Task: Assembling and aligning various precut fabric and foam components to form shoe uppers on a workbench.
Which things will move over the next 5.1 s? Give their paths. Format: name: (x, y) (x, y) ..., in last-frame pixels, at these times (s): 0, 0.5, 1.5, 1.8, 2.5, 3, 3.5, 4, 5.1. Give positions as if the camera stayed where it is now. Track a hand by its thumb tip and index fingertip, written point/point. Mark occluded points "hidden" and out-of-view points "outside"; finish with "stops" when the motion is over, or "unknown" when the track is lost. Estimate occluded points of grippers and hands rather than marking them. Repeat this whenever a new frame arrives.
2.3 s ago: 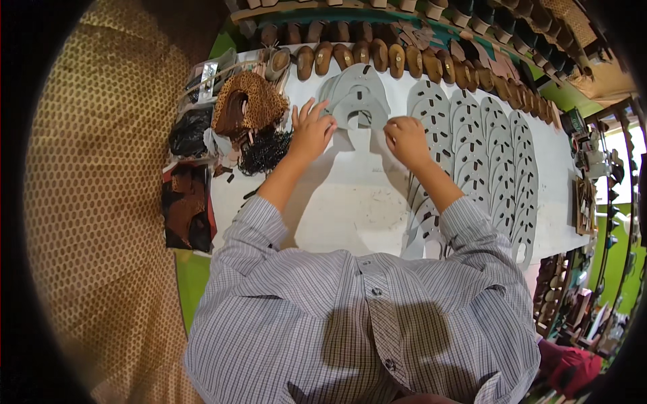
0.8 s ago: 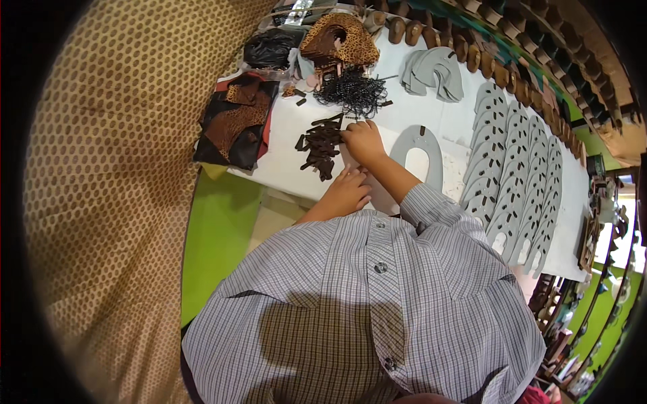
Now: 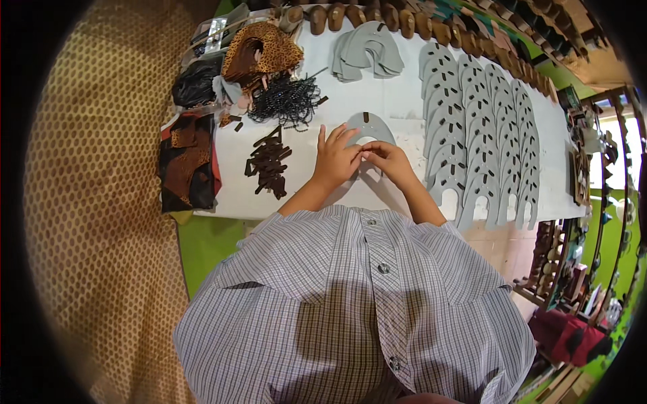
small dark brown strip: (363, 151) (377, 132) (377, 135) (379, 135) (383, 138) (384, 140) (380, 133) stops
left hand: (361, 156)/(359, 151) (360, 131)/(353, 113) (368, 132)/(357, 125) (372, 133)/(362, 124) (369, 134)/(368, 130) (370, 133)/(365, 132) (361, 128)/(359, 128) (375, 119)/(363, 124) (361, 163)/(355, 137)
right hand: (365, 152)/(364, 148) (379, 135)/(379, 133) (380, 142)/(377, 136) (380, 143)/(379, 138) (386, 147)/(382, 138) (386, 148)/(384, 140) (384, 148)/(380, 137) (383, 147)/(377, 137) (383, 156)/(383, 150)

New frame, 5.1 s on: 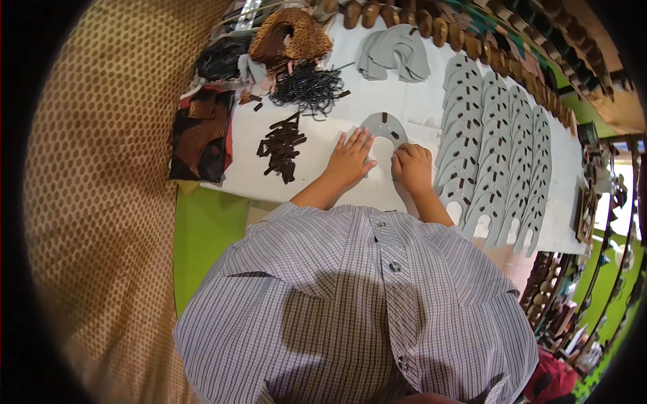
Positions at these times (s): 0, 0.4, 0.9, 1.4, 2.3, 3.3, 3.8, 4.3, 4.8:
small dark brown strip: hidden hidden (301, 136) (355, 138) (372, 130) (368, 128) (367, 138) (370, 138) (368, 133)
left hand: (373, 161)/(370, 135) (324, 163)/(321, 147) (289, 158)/(288, 148) (352, 136)/(350, 133) (369, 132)/(365, 130) (365, 140)/(373, 133) (363, 144)/(366, 138) (364, 144)/(366, 138) (366, 137)/(371, 132)
right hand: (395, 157)/(396, 151) (339, 147)/(335, 139) (304, 137)/(306, 134) (358, 140)/(359, 137) (385, 130)/(393, 116) (375, 125)/(381, 129) (378, 131)/(381, 131) stops

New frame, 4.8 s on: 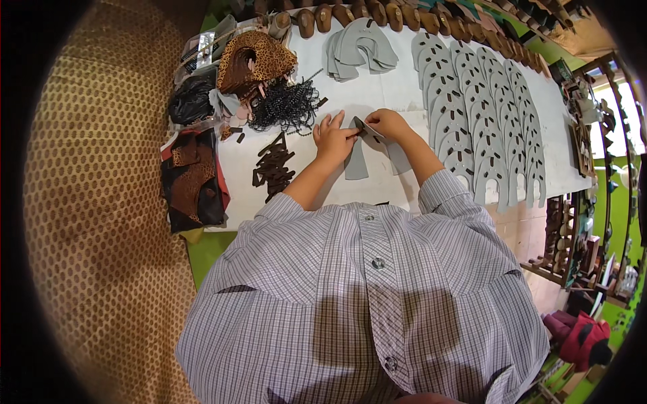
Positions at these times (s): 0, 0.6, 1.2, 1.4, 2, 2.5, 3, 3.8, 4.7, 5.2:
grey U-shaped shoe upper: (364, 129) (362, 131) (364, 128) (365, 127) (367, 125) (372, 125) (372, 124) (517, 209) (560, 136) (544, 82)
small dark brown strip: hidden hidden hidden hidden hidden (384, 130) (383, 129) hidden hidden (542, 84)
left hand: (355, 139)/(358, 133) (354, 140)/(355, 137) (356, 139)/(356, 131) (356, 139)/(357, 130) (357, 139)/(361, 133) (358, 162)/(355, 147) (345, 177)/(343, 177) (493, 181)/(491, 180) (551, 106)/(549, 104) (531, 75)/(531, 74)
right hand: (367, 126)/(366, 125) (367, 129)/(370, 129) (370, 125)/(370, 125) (372, 123)/(373, 123) (364, 127)/(379, 131) (388, 136)/(391, 123) (397, 170)/(398, 163) (525, 208)/(525, 204) (571, 128)/(570, 125) (545, 92)/(544, 90)

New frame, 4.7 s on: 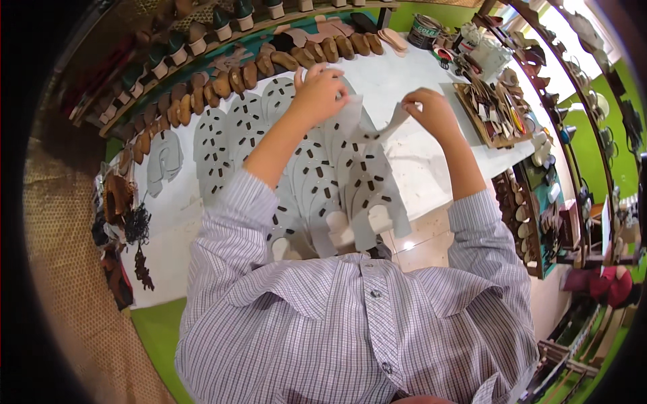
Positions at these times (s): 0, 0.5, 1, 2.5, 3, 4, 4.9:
grey U-shaped shoe upper: (372, 133) (368, 63) (365, 64) (359, 66) stops
left hand: (346, 99)/(341, 99) (346, 68)/(346, 67) (351, 97)/(350, 96) (347, 118)/(341, 108) (236, 218)/(226, 209) (169, 211)/(165, 207) (159, 171)/(159, 171)
right hand: (408, 105)/(406, 102) (385, 73)/(384, 71) (386, 84)/(386, 81) (364, 118)/(366, 106) (272, 189)/(261, 178) (188, 161)/(187, 155) (190, 152)/(193, 147)

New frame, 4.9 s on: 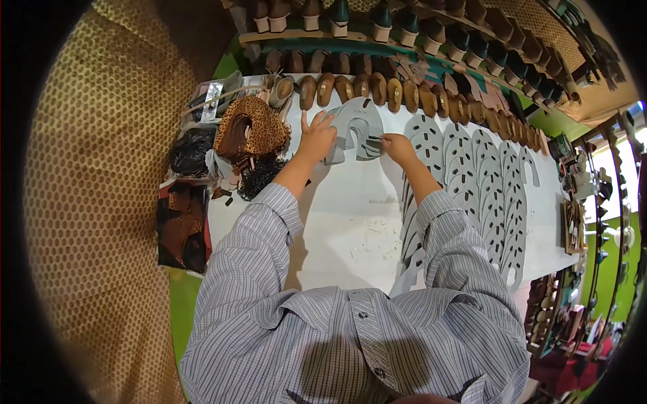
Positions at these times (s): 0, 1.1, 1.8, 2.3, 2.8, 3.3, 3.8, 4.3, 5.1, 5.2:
grey U-shaped shoe upper: (361, 113) (348, 208) (349, 207) (349, 207) (349, 207) (349, 207) (351, 207) stops
small dark brown strip: hidden hidden hidden hidden (248, 214) (340, 235) (366, 213) (362, 207) stops
left hand: (333, 138)/(332, 138) (335, 249)/(332, 232) (337, 259)/(332, 232) (265, 228)/(264, 223) (248, 216)/(247, 213) (335, 236)/(337, 232) (345, 219)/(341, 209) (345, 205)/(342, 189) (354, 210)/(346, 193) (354, 209)/(347, 194)
right hand: (381, 142)/(381, 137) (362, 246)/(366, 231) (356, 263)/(368, 237) (351, 250)/(351, 240) (358, 249)/(357, 240) (342, 240)/(339, 232) (365, 216)/(365, 214) (364, 210)/(366, 206) (363, 215)/(362, 210) (363, 216)/(362, 210)

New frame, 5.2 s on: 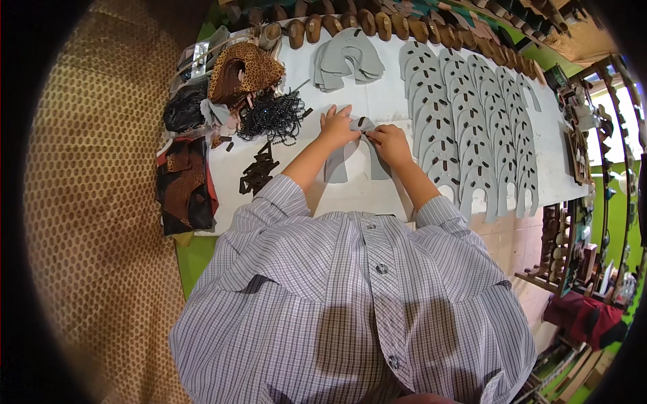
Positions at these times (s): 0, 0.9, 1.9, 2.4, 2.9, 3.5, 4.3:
left hand: (360, 136)/(350, 124) (364, 122)/(356, 127) (359, 132)/(357, 133) (357, 131)/(355, 132) (357, 125)/(351, 129) (355, 127)/(351, 124) (357, 150)/(362, 132)

